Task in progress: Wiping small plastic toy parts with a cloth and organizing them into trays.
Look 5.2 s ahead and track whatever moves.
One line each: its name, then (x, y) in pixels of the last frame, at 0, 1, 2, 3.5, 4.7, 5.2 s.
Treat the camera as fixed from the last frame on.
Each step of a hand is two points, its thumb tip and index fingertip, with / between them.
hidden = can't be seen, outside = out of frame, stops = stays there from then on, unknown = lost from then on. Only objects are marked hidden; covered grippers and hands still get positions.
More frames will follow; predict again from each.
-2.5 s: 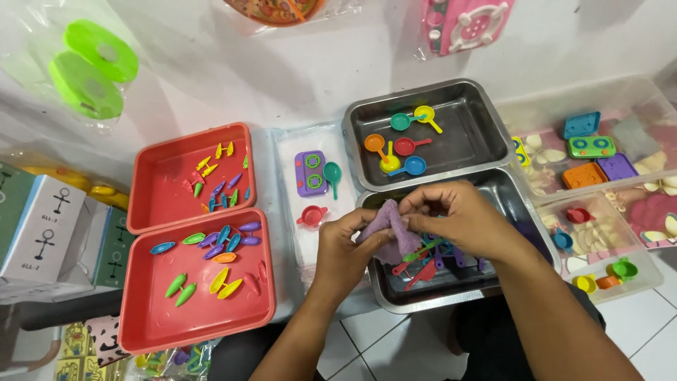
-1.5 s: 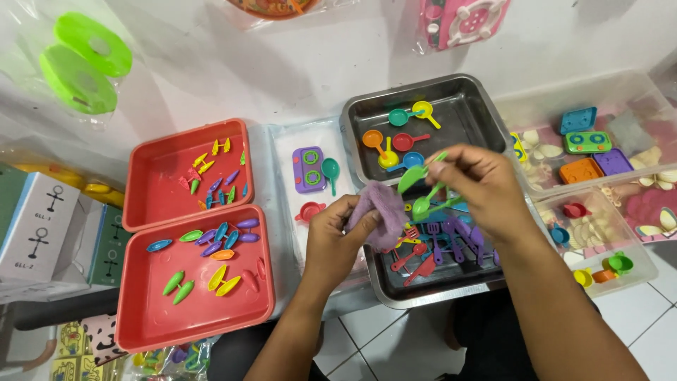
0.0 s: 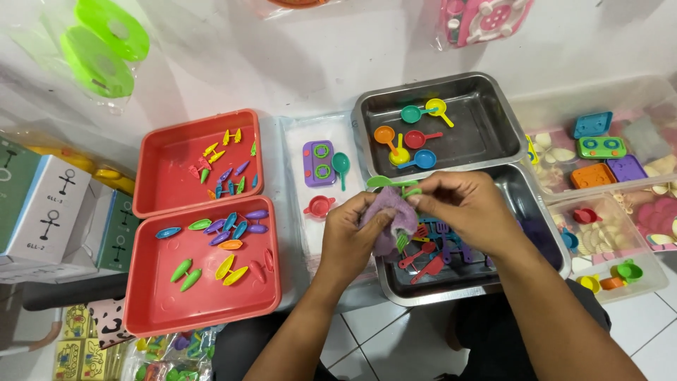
purple cloth: (389, 217) (387, 203) (374, 194) (397, 218) stops
green toy utensil set: (398, 201) (405, 172) (415, 147) (419, 205) (395, 188) (403, 185)
left hand: (392, 213)/(393, 214) (372, 206)/(386, 191) (349, 190)/(355, 176) (394, 211)/(394, 210) (386, 204)/(385, 201) (380, 214)/(387, 195)
right hand: (415, 202)/(410, 200) (413, 181)/(421, 168) (420, 176)/(428, 156) (410, 198)/(408, 197) (411, 197)/(411, 192) (418, 195)/(418, 183)

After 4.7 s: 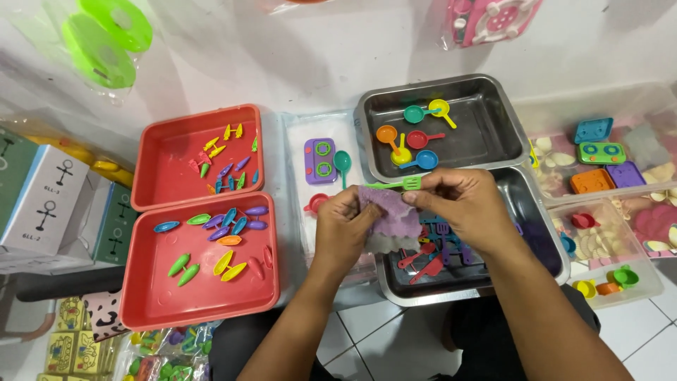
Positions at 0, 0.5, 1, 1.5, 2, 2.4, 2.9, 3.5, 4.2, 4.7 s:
purple cloth: (392, 218) (394, 218) (349, 192) (249, 198) (348, 207) (409, 181) (437, 162) (430, 164) (369, 165) (386, 205)
green toy utensil set: (396, 188) (406, 184) (441, 156) (329, 205) (306, 187) stops
yellow two-part toy vegetable: (214, 147) (214, 147) (214, 147) (214, 147) (214, 147) (214, 147) (214, 147) (199, 124) (367, 184) (373, 194)
left hand: (387, 203)/(385, 201) (380, 213)/(388, 195) (334, 190)/(334, 167) (248, 179)/(253, 156) (323, 214)/(352, 181) (331, 206)/(323, 169) (193, 142)/(176, 122) (208, 131)/(199, 129) (378, 193)/(378, 177) (370, 207)/(369, 187)
right hand: (412, 197)/(412, 192) (419, 195)/(420, 183) (459, 148)/(465, 139) (350, 196)/(352, 172) (362, 214)/(366, 198) (430, 162)/(424, 155) (468, 147)/(458, 135) (457, 150)/(447, 140) (390, 198)/(396, 164) (381, 196)/(384, 200)

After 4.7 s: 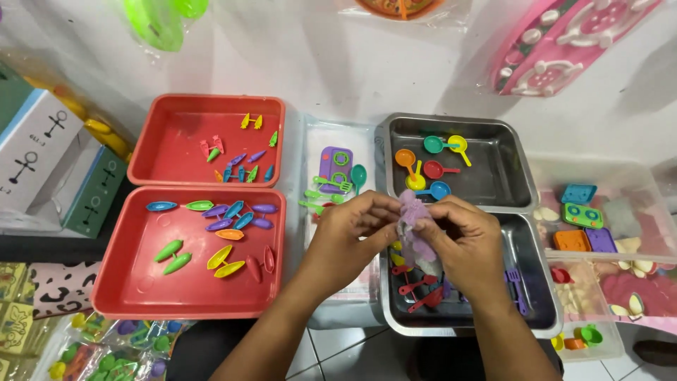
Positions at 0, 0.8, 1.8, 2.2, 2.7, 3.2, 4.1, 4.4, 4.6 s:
purple cloth: (416, 230) (421, 246) (421, 227) (439, 235) (440, 238) (438, 244) (405, 226) (415, 231) (421, 235)
yellow two-part toy vegetable: (403, 215) (405, 232) (424, 197) (441, 199) (450, 209) (446, 216) (422, 197) (426, 193) (431, 202)
left hand: (399, 229)/(403, 209) (404, 243)/(407, 215) (410, 218)/(403, 192) (409, 227)/(410, 198) (409, 232)/(406, 209) (406, 228)/(412, 217) (402, 212)/(400, 205) (426, 217)/(415, 183) (424, 219)/(426, 205)
right hand: (413, 220)/(414, 224) (421, 231)/(422, 227) (425, 217)/(432, 213) (442, 216)/(444, 206) (447, 222)/(453, 212) (438, 224)/(450, 214) (438, 211)/(424, 200) (443, 208)/(433, 204) (446, 210)/(437, 213)

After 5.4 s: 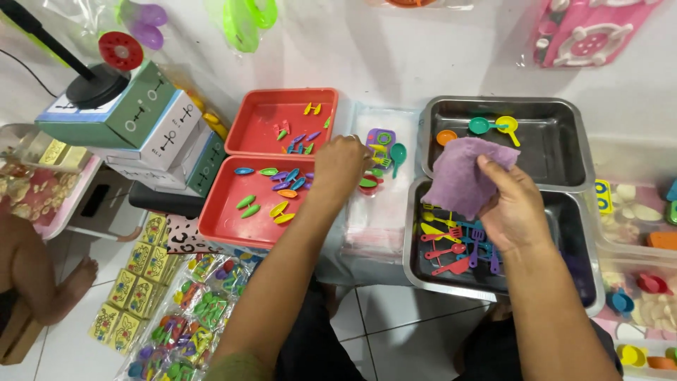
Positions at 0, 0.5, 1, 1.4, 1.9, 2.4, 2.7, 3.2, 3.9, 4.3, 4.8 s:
purple cloth: (465, 177) (491, 166) (464, 168) (464, 171) (417, 168) (407, 188) (389, 201) (404, 202) (432, 196) (417, 186) (426, 192)
purple two-part toy vegetable: (280, 181) (280, 181) (280, 181) (258, 182) (408, 167) (416, 187) (410, 187) (431, 183) (426, 184) (427, 170) (444, 169)
left hand: (368, 162)/(360, 157) (257, 183)/(261, 173) (277, 193)/(277, 178) (263, 195)/(260, 176) (414, 176)/(409, 163) (403, 193)/(399, 170) (394, 186)/(393, 179) (391, 200)/(409, 172) (405, 194)/(410, 175) (405, 177)/(410, 163) (415, 192)/(414, 178)
right hand: (487, 160)/(483, 154) (509, 155)/(506, 141) (485, 159)/(482, 143) (486, 157)/(483, 143) (432, 185)/(427, 165) (413, 203)/(417, 189) (399, 194)/(404, 200) (423, 191)/(426, 193) (458, 180)/(449, 178) (444, 182)/(436, 173) (446, 192)/(448, 178)

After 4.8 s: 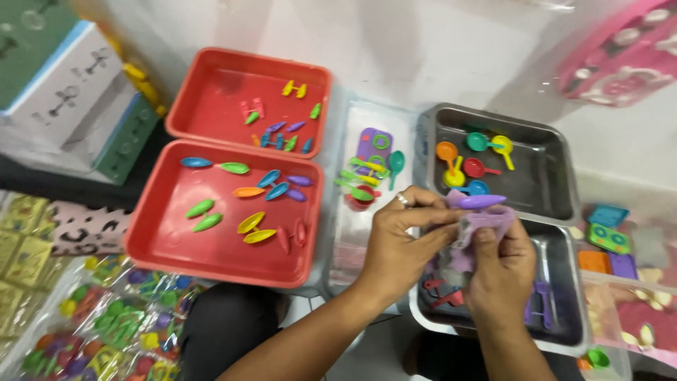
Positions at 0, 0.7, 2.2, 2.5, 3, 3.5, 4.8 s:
purple cloth: (472, 235) (471, 235) (528, 213) (531, 224) (479, 141) (418, 123) (418, 123)
purple two-part toy vegetable: (478, 203) (481, 200) (427, 186) (379, 182) (385, 190) stops
clear plastic bag: (369, 190) (369, 190) (369, 190) (369, 190) (369, 190) (369, 190) (386, 216)
left hand: (457, 231)/(460, 216) (452, 237)/(462, 216) (424, 198)/(421, 187) (367, 184)/(367, 182) (378, 228)/(376, 212) (365, 270)/(371, 268) (366, 215)/(376, 208)
right hand: (480, 230)/(479, 213) (483, 223)/(483, 215) (598, 203)/(555, 195) (551, 216)/(546, 205) (485, 119)/(491, 112) (421, 189)/(420, 179) (380, 196)/(370, 174)

